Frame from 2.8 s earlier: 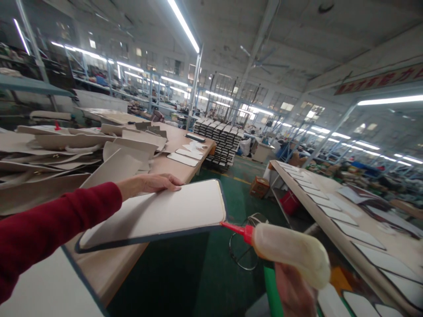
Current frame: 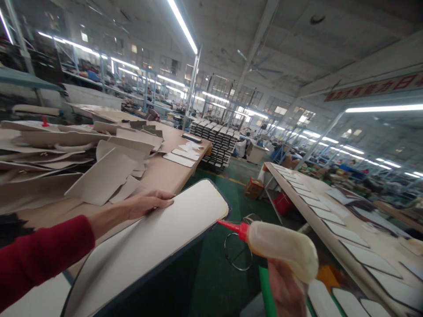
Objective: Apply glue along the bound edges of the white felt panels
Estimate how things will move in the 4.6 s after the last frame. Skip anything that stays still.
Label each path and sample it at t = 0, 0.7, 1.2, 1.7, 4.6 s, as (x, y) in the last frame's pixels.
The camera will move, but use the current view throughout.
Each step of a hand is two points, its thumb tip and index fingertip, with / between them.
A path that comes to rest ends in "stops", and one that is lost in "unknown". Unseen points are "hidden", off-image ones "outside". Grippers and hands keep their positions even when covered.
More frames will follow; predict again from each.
glue squeeze bottle with red nozzle: (279, 246) (270, 240) (268, 239) (262, 240) (253, 241)
white felt panel with dark bound edge: (152, 247) (154, 246) (159, 248) (160, 247) (173, 213)
left hand: (176, 204)/(184, 205) (178, 206)/(184, 208) (180, 204)/(186, 208) (182, 204)/(187, 206) (180, 182)/(176, 183)
right hand: (273, 253)/(287, 239) (269, 247)/(286, 232) (266, 246)/(279, 231) (261, 247)/(272, 231) (250, 251)/(256, 231)

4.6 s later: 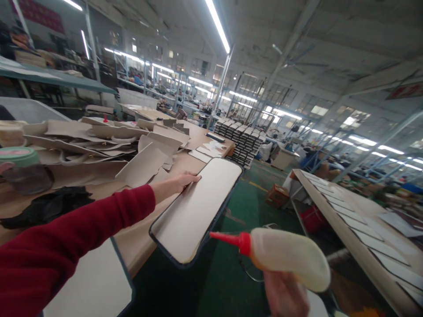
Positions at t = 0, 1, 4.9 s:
glue squeeze bottle with red nozzle: (284, 254) (299, 227) (282, 229)
white felt panel with dark bound edge: (198, 208) (191, 222) (205, 227)
left hand: (207, 179)/(203, 180) (211, 189)/(208, 188) (215, 202)/(220, 199)
right hand: (281, 265)/(288, 244) (299, 233)/(313, 221) (277, 236)/(295, 233)

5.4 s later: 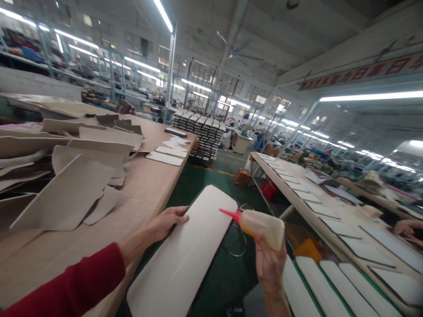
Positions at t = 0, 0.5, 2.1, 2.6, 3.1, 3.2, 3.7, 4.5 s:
glue squeeze bottle with red nozzle: (260, 226) (299, 305) hidden hidden hidden hidden hidden hidden
white felt panel with dark bound edge: (186, 250) (227, 297) outside outside outside outside hidden hidden
left hand: (193, 219)/(199, 213) (246, 256)/(244, 240) outside outside outside outside unknown
right hand: (258, 236)/(270, 226) outside/(313, 299) unknown

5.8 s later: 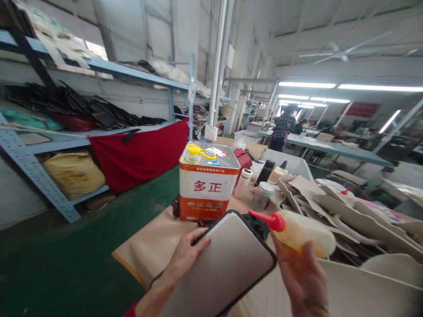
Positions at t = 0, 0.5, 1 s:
glue squeeze bottle with red nozzle: (299, 232) (175, 201) outside
white felt panel with dark bound edge: (215, 269) outside hidden
left hand: (209, 237)/(213, 231) (35, 276)/(68, 259) unknown
right hand: (309, 232)/(304, 220) (168, 221)/(180, 180) outside

